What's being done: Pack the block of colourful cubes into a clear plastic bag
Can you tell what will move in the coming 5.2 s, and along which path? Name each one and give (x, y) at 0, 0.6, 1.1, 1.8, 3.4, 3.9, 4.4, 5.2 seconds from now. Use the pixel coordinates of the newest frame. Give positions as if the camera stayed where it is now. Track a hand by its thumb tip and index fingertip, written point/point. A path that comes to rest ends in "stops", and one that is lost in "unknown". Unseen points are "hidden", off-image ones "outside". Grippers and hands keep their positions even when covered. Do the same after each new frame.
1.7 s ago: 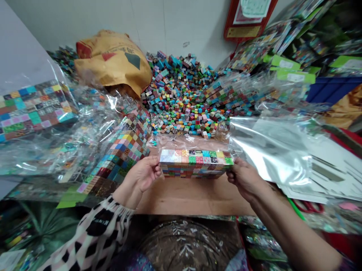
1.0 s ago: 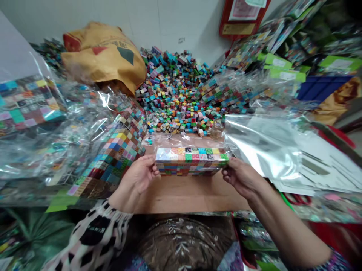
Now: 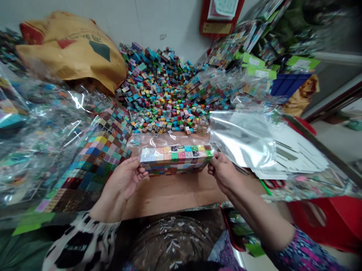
right hand: (207, 157)/(213, 159) (206, 160)/(214, 161) (205, 159)/(212, 162) (176, 179)/(171, 175) (147, 171)/(147, 165) (142, 169)/(148, 163) (152, 180)/(147, 173) (206, 152)/(208, 153)

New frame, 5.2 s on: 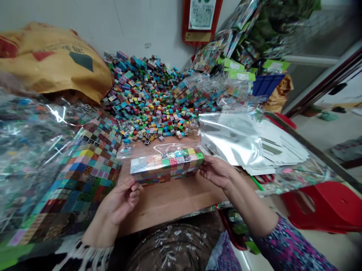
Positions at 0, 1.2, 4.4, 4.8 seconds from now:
left hand: (138, 182)/(129, 184) (140, 181)/(131, 184) (138, 173)/(137, 171) (138, 173)/(137, 171)

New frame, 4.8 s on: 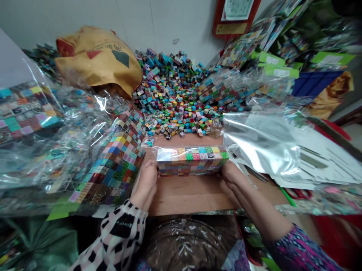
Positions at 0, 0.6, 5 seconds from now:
right hand: (213, 159)/(215, 162) (212, 159)/(215, 163) (169, 116)/(176, 116)

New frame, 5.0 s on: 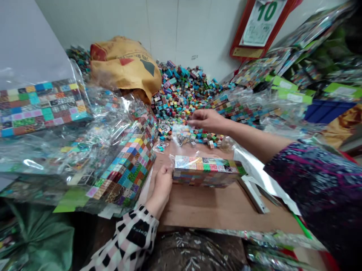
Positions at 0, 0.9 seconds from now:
right hand: (189, 124)/(196, 125) (265, 120)/(255, 112)

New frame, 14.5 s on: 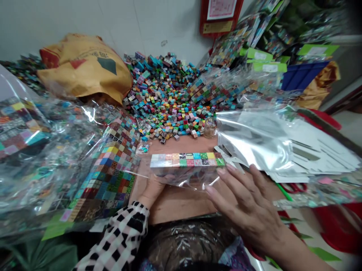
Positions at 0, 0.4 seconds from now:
right hand: (226, 198)/(205, 191) (205, 184)/(195, 176)

